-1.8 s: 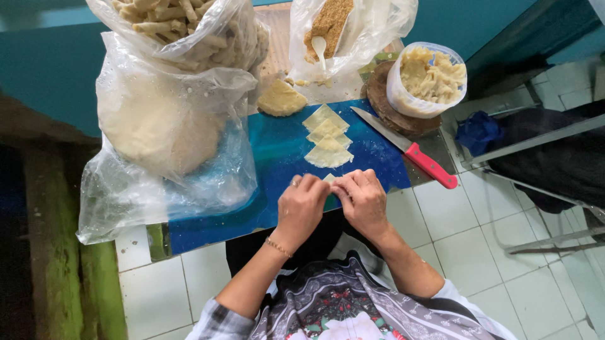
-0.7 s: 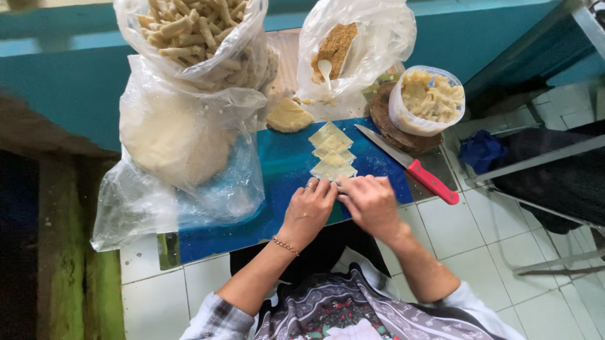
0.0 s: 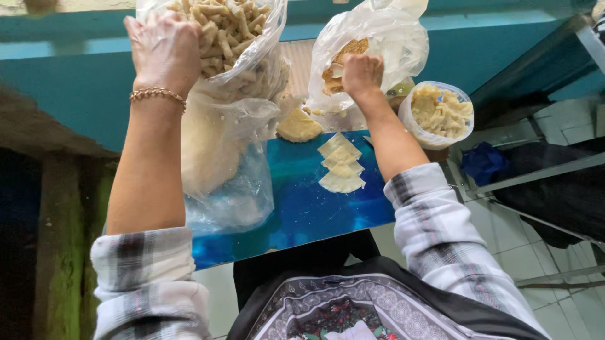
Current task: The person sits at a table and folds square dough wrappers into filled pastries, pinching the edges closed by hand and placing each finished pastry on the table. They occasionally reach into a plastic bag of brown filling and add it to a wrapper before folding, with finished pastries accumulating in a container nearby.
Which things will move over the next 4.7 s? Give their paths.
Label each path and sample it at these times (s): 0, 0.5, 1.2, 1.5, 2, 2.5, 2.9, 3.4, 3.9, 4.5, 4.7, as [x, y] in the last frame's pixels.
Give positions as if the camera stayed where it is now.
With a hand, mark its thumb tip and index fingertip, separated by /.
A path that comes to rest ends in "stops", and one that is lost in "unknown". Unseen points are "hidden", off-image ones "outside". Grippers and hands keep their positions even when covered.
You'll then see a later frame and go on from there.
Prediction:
thin dough wrapper: [341, 181] [341, 181] [341, 181] [341, 181] [341, 181] [350, 181] [346, 179] [342, 176] [344, 201] stops
white plastic spoon: [337, 71] [360, 84] [356, 175] [355, 132] [353, 64] stops
left hand: [187, 34]/[194, 28] [330, 183]/[331, 179] [330, 193]/[342, 181] [325, 184]/[322, 180] [330, 183]/[324, 183] [337, 191]/[338, 181] [334, 190]/[334, 184] [331, 187]/[335, 184] [336, 209]/[336, 209] [342, 209]/[339, 210] [341, 205]/[337, 204]
right hand: [352, 63]/[347, 70] [373, 84]/[370, 85] [373, 178]/[367, 170] [382, 124]/[376, 124] [369, 154]/[372, 155] [356, 184]/[365, 171] [353, 183]/[361, 179] [344, 193]/[344, 181] [344, 209]/[348, 205] [348, 206]/[353, 203] [347, 211]/[350, 207]

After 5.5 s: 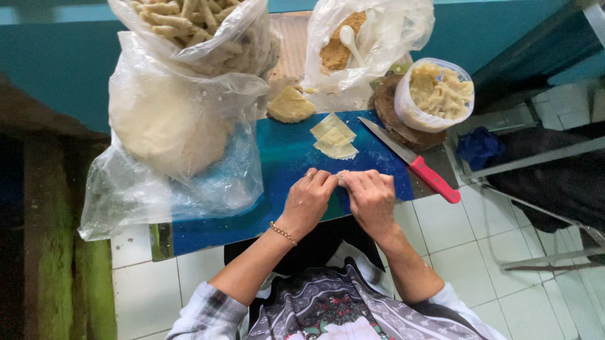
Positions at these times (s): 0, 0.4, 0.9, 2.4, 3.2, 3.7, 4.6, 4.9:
thin dough wrapper: [336, 145] [336, 145] [336, 145] [332, 167] [330, 168] stops
white plastic spoon: [348, 38] [348, 38] [348, 38] [339, 159] [355, 96] [337, 76] [315, 107] [355, 43]
left hand: [329, 186]/[335, 180] [330, 184]/[331, 179] [318, 147]/[314, 145] [316, 187]/[319, 175] [313, 180]/[320, 166] [306, 171]/[301, 171] stops
right hand: [344, 186]/[341, 179] [351, 185]/[340, 171] [367, 100]/[360, 91] [356, 157]/[355, 155] [374, 99]/[371, 96] [351, 59]/[345, 54] [336, 101]/[336, 92] [377, 41]/[377, 33]

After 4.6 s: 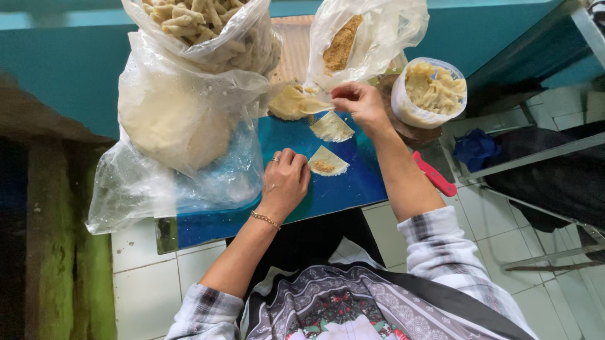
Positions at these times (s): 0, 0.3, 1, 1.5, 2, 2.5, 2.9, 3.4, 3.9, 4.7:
white plastic spoon: [315, 106] [353, 44] [341, 59] stops
left hand: [307, 166]/[302, 167] [309, 165]/[303, 166] [319, 168]/[314, 164] [317, 170]/[318, 168] [319, 171]/[314, 168] [321, 182]/[322, 182] [324, 176]/[321, 174] [320, 180]/[325, 176] [320, 181]/[325, 178] [318, 177]/[319, 172]
right hand: [335, 100]/[335, 92] [373, 42]/[373, 34] [342, 164]/[347, 160] [326, 175]/[325, 163] [326, 176]/[330, 172] [329, 179]/[333, 177] [330, 177]/[331, 174] [402, 128]/[418, 102] [356, 166]/[333, 159] [332, 174]/[329, 164]

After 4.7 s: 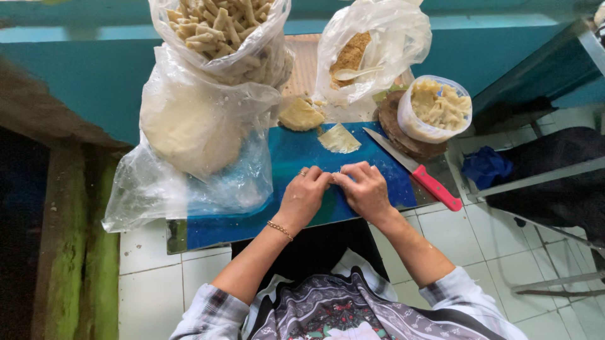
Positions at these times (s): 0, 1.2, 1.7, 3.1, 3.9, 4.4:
thin dough wrapper: [338, 140] [344, 138] [344, 184] stops
white plastic spoon: [349, 74] [349, 74] [349, 74] [343, 75] outside [351, 77]
left hand: [325, 186]/[325, 182] [336, 134]/[332, 134] [330, 191]/[329, 182] [327, 189]/[325, 187] stops
right hand: [338, 184]/[335, 175] [352, 135]/[357, 132] [411, 143]/[423, 123] [348, 64]/[355, 58] outside [361, 77]/[368, 73]

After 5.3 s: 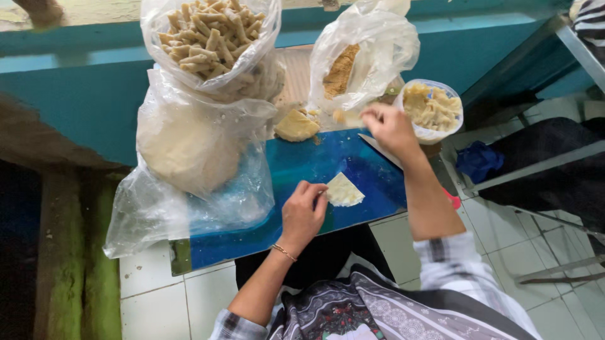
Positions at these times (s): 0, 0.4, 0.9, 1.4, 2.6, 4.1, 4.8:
thin dough wrapper: [342, 191] [342, 191] [342, 191] [342, 191] [340, 180] [343, 182] [335, 141]
white plastic spoon: [344, 116] [351, 187] [357, 127] [338, 76] stops
left hand: [324, 194]/[325, 189] [337, 200]/[342, 190] [325, 194]/[325, 187] [327, 195]/[320, 192] [334, 186]/[333, 186] [337, 186]/[337, 181] [292, 132]/[289, 120]
right hand: [366, 117]/[363, 114] [366, 189]/[361, 181] [377, 129]/[373, 125] [361, 119]/[362, 113] [342, 189]/[345, 185] [348, 187]/[347, 182] [339, 144]/[335, 136]

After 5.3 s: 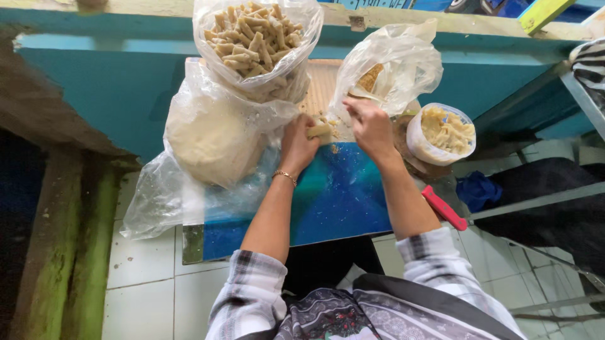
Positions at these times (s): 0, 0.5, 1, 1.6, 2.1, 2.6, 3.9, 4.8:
thick stack of dough wrappers: [319, 129] [317, 123] [313, 123] [312, 130] [313, 133] [311, 134] stops
small stack of dough wrappers: hidden hidden hidden hidden hidden hidden [345, 151] [341, 211]
left hand: [317, 138]/[312, 128] [311, 129]/[303, 118] [310, 124]/[303, 115] [305, 126]/[302, 119] [303, 130]/[294, 119] [294, 117]/[294, 126] [337, 135]/[343, 152] [337, 217]/[343, 217]
right hand: [350, 109]/[343, 101] [340, 135]/[327, 128] [351, 153]/[333, 143] [346, 159]/[329, 149] [352, 159]/[340, 155] [310, 134]/[312, 131] [348, 155]/[350, 152] [353, 211]/[349, 208]

